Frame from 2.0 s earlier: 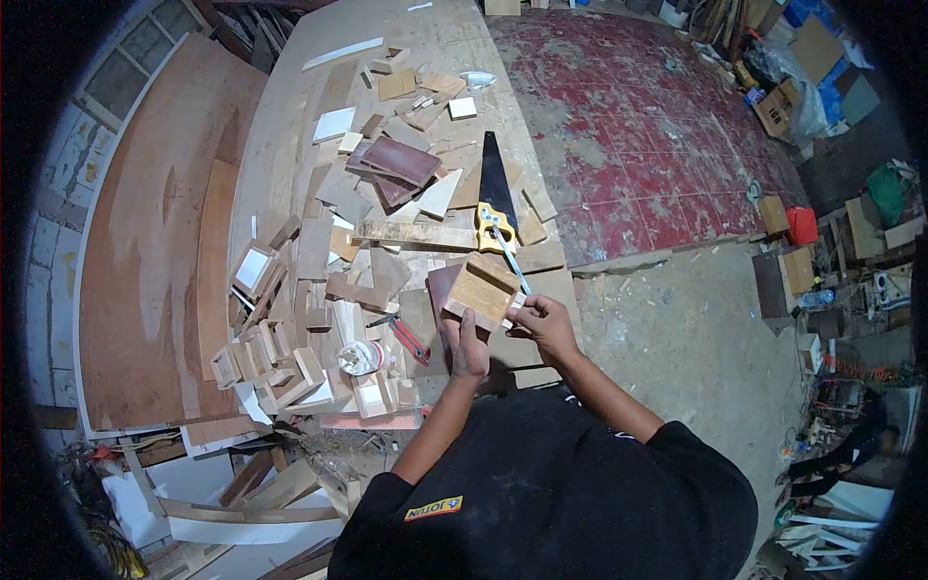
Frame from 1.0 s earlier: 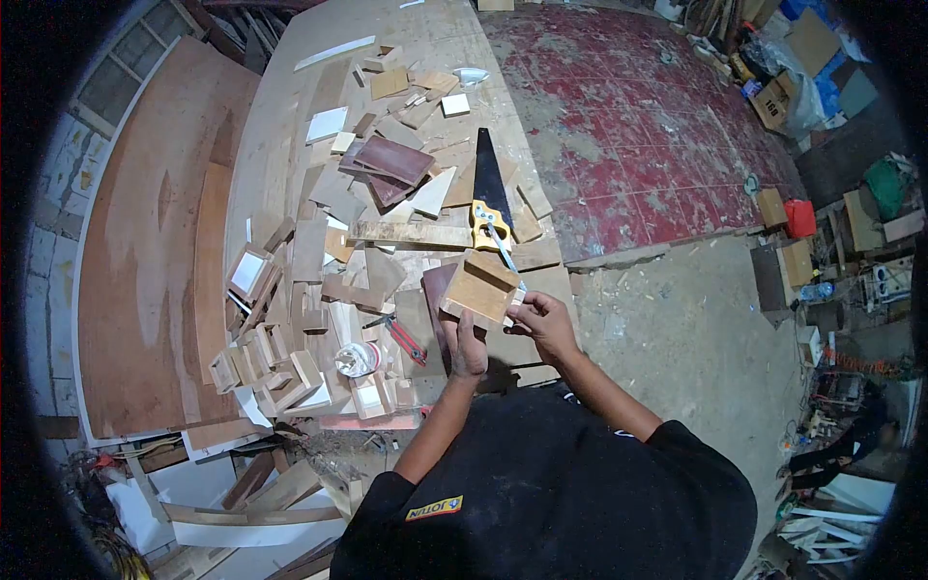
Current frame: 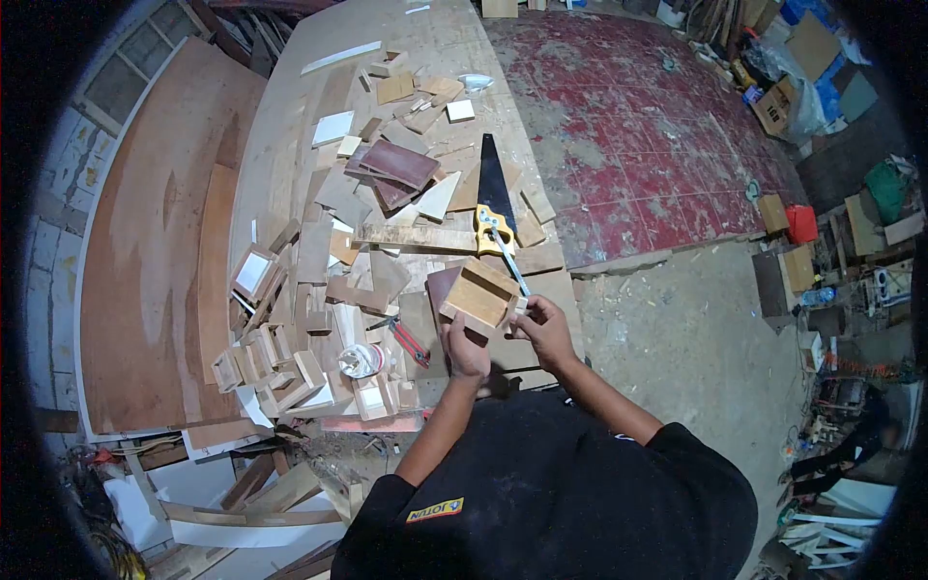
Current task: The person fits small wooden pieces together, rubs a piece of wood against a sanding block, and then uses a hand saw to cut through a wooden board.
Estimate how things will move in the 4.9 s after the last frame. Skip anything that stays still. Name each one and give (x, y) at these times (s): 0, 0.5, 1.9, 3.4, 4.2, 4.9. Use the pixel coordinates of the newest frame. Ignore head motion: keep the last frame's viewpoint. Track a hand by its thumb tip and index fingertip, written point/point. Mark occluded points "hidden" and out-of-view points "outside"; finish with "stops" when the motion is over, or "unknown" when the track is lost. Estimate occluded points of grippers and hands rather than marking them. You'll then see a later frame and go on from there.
small open wooden box: (481, 297) (480, 306) (512, 369) (508, 337) stops
small wooden block: (516, 310) (542, 315) (594, 332) (595, 339) (587, 358) (456, 381)
left hand: (457, 313)/(463, 294) (454, 318)/(463, 293) (499, 384)/(503, 376) (489, 386)/(475, 383) (585, 372)/(579, 358) (469, 378)/(447, 376)
right hand: (513, 315)/(518, 310) (519, 315)/(528, 299) (591, 335)/(585, 327) (591, 325)/(590, 324) (595, 357)/(594, 349) (602, 344)/(602, 341)

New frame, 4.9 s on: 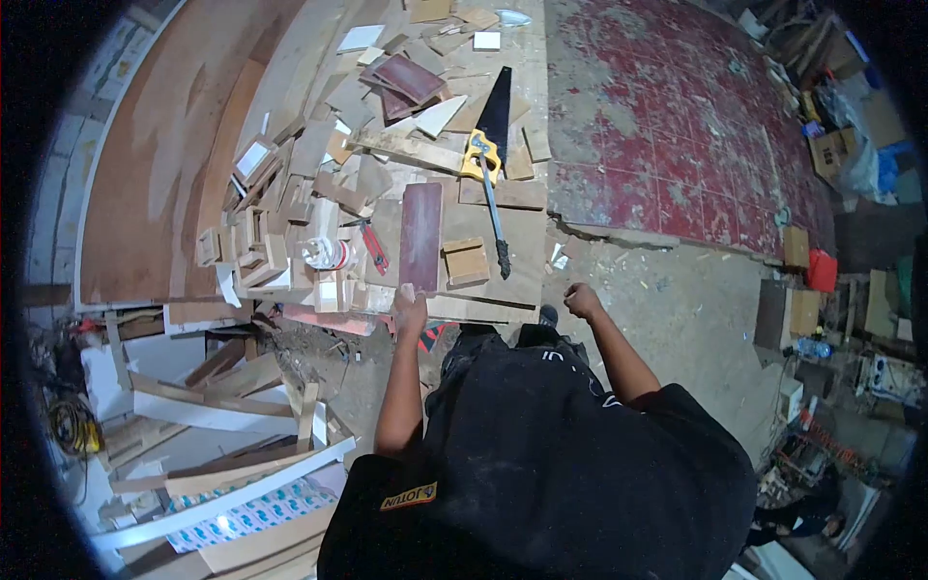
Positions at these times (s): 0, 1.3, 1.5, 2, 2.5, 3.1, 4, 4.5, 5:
small open wooden box: (465, 261) (465, 261) (465, 261) (465, 261) (468, 259) (470, 260) (338, 190) stops
small wooden block: (407, 293) (389, 231) stops
hacksaw with black handle: (494, 220) (489, 207) (491, 208) (493, 206) (503, 210) (567, 254) (541, 214) (564, 243) (559, 257)
left hand: (419, 293)/(401, 287) (396, 229)/(387, 225) (391, 225)/(374, 214) (385, 233)/(369, 216) (462, 277)/(451, 225) (461, 285)/(457, 235) (361, 190)/(320, 198) (392, 203)/(340, 195) (503, 300)/(527, 264)
right hand: (566, 300)/(568, 298) (495, 241)/(499, 240) (510, 244)/(513, 247) (512, 235)/(515, 234) (506, 237)/(514, 235) (557, 275)/(562, 278) (536, 255)/(537, 255) (550, 269)/(554, 270) (550, 271)/(554, 263)

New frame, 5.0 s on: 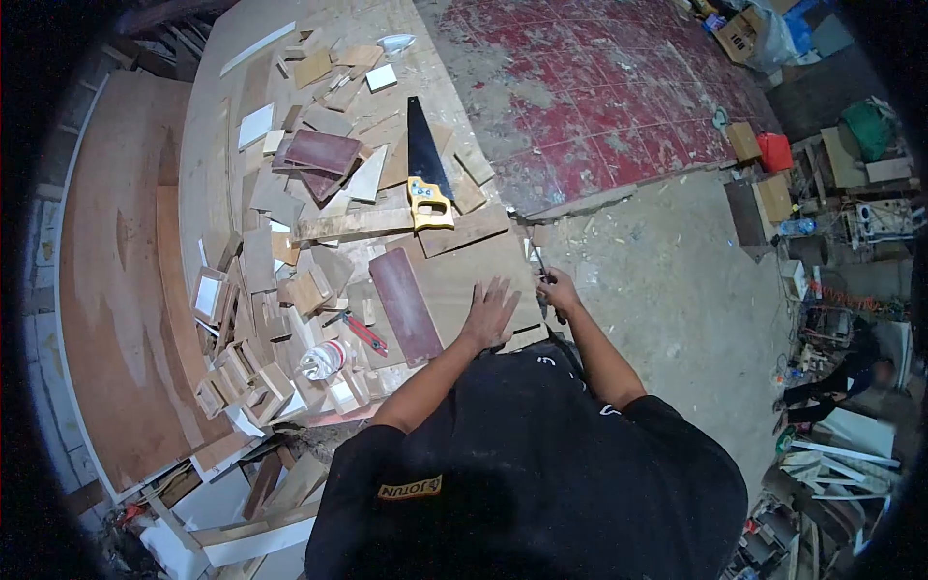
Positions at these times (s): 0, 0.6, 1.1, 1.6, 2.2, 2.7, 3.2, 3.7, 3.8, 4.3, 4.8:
hacksaw with black handle: (541, 265) (515, 258) (522, 254) (524, 252) (536, 248) (568, 225) (540, 233) (528, 233) stops
left hand: (509, 333)/(517, 291) (524, 314)/(529, 288) (519, 313)/(519, 284) (517, 316)/(517, 283) (517, 317)/(518, 283) (526, 310)/(525, 286) (525, 307)/(522, 284) (518, 313)/(517, 286) stops
right hand: (538, 283)/(539, 274) (537, 300)/(527, 266) (543, 293)/(534, 262) (537, 277)/(530, 265) (533, 278)/(530, 269) (558, 257)/(559, 251) (539, 268)/(540, 262) (529, 267)/(528, 267) stops

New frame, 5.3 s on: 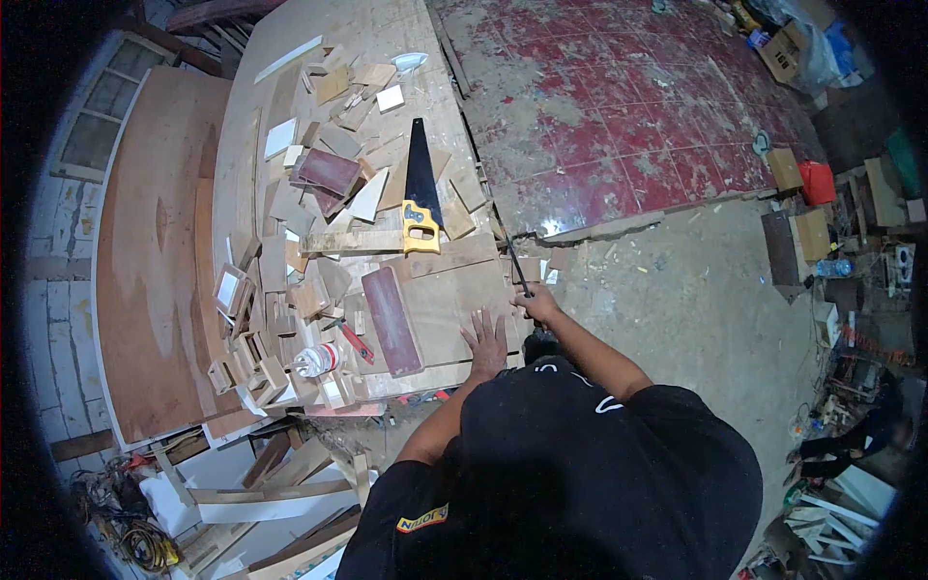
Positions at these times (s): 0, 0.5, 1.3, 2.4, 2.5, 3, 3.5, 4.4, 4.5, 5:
hacksaw with black handle: (515, 261) (516, 263) (518, 265) (500, 257) (475, 255) (374, 306) (347, 299) (353, 308) stops
hand saw with yellow handle: (420, 187) (420, 187) (420, 187) (420, 187) (420, 187) (420, 187) (418, 186) (585, 252) (594, 276) (542, 292)
left hand: (497, 345)/(496, 316) (499, 344)/(497, 315) (506, 345)/(498, 314) (490, 311)/(485, 294) (490, 307)/(487, 294) (400, 337)/(396, 332) (357, 331)/(348, 325) (494, 277)/(471, 251) (496, 272)/(468, 250) (493, 269)/(473, 245)
right hand: (510, 300)/(514, 293) (511, 301)/(516, 298) (512, 298)/(517, 298) (510, 283)/(500, 284) (490, 286)/(478, 290) (426, 261)/(419, 246) (411, 242)/(410, 232) (593, 284)/(589, 289) (599, 310)/(596, 313) (546, 344)/(551, 345)

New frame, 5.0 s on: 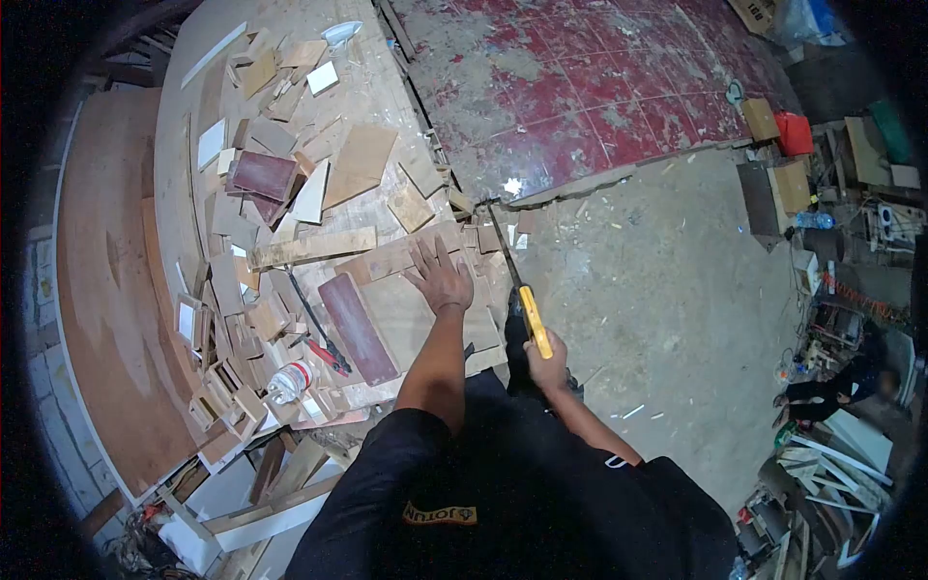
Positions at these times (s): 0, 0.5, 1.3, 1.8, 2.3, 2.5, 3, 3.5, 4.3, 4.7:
hand saw with yellow handle: (518, 283) (522, 285) (492, 254) (496, 254) (503, 256) (502, 257) (502, 258) (505, 258) (477, 314) (487, 334)
left hand: (460, 260)/(434, 236) (462, 261)/(435, 233) (461, 272)/(448, 249) (466, 270)/(449, 249) (465, 268)/(440, 244) (465, 267)/(440, 243) (467, 265)/(439, 241) (464, 267)/(444, 240) stops
right hand: (528, 342)/(534, 342) (508, 318)/(519, 325) (486, 293)/(501, 289) (487, 292)/(498, 285) (487, 292)/(499, 285) (489, 292)/(499, 285) (488, 294)/(501, 288) (493, 294)/(502, 292) (479, 382)/(488, 383) (495, 406)/(505, 404)

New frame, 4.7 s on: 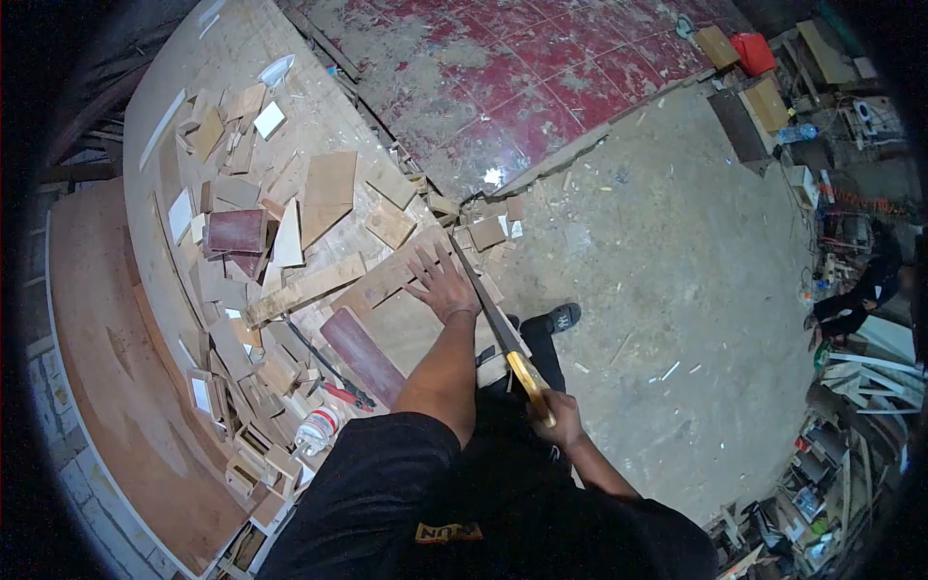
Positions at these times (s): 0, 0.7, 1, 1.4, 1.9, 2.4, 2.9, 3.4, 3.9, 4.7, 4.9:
hand saw with yellow handle: (502, 333) (503, 329) (509, 337) (508, 339) (501, 328) (492, 310) (509, 339) (493, 314) (477, 290) (489, 313) (467, 272)
right hand: (529, 406)/(539, 402) (531, 402)/(541, 400) (535, 411)/(547, 410) (536, 411)/(549, 412) (525, 404)/(531, 396) (511, 381)/(520, 378) (532, 412)/(545, 412) (514, 389)/(522, 383) (496, 359)/(505, 363) (507, 384)/(514, 383) (476, 329)/(486, 327)

